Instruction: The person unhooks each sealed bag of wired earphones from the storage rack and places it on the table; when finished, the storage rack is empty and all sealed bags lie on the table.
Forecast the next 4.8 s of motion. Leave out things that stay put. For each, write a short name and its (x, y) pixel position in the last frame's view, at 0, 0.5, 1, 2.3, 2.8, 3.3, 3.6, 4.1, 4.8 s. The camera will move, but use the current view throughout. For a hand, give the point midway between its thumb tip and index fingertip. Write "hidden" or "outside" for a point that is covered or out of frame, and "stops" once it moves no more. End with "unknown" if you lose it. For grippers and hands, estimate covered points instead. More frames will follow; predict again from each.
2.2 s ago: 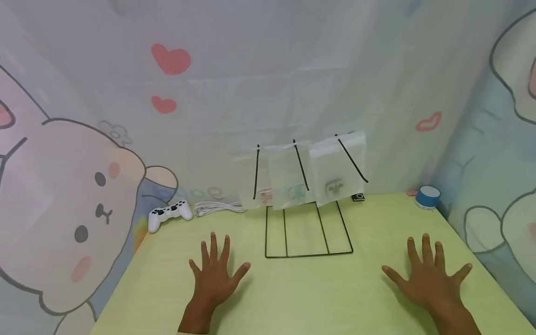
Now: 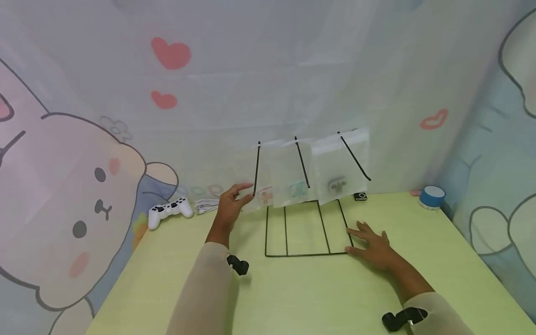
sealed bag of pink earphones: (254, 178) (252, 178) (253, 186) (242, 191) (239, 200) (242, 203) (241, 206) (239, 213) (246, 223)
left hand: (252, 189) (246, 187) (247, 190) (241, 189) (237, 194) (237, 202) (236, 205) (232, 210) (236, 224)

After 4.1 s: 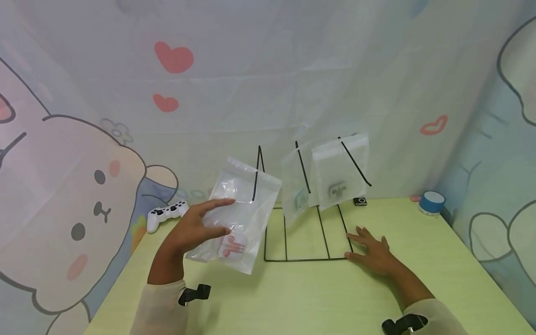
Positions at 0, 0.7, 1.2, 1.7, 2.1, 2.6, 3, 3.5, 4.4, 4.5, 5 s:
sealed bag of pink earphones: (240, 217) (246, 227) (248, 233) (248, 238) (246, 241) (250, 250) (242, 245) (235, 238) (234, 241) (233, 242) (236, 246)
left hand: (232, 214) (236, 227) (240, 236) (240, 240) (238, 244) (240, 249) (235, 240) (229, 230) (232, 234) (232, 234) (232, 239)

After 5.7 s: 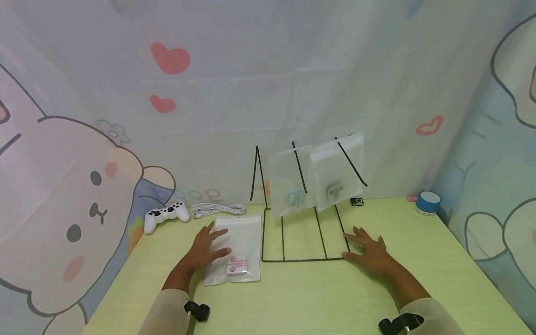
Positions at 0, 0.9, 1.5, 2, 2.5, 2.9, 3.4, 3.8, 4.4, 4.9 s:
sealed bag of blue earphones: (291, 180) (291, 180) (291, 180) (291, 180) (292, 181) (295, 183) (288, 183) (280, 185) (277, 196) (285, 204)
left hand: (230, 235) (258, 212) (273, 204) (282, 198) (289, 195) (289, 193) (284, 192) (279, 194) (277, 199) (280, 205)

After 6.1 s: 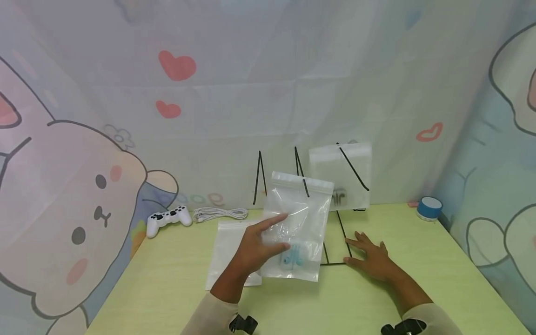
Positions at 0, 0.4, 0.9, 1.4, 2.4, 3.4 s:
sealed bag of blue earphones: (296, 227) (301, 233) (302, 237) (305, 243) (300, 248) (268, 243)
left hand: (285, 227) (289, 232) (291, 237) (293, 244) (289, 247) (260, 237)

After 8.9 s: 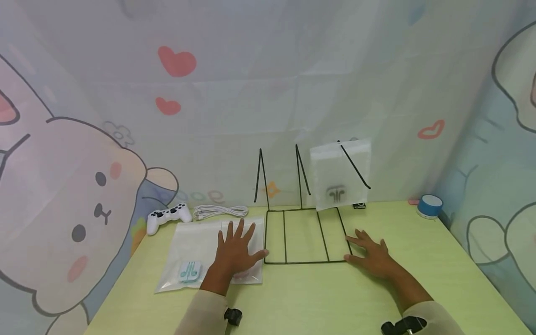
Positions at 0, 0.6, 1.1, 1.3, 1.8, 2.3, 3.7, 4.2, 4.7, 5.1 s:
left hand: (259, 233) (280, 238) (292, 241) stops

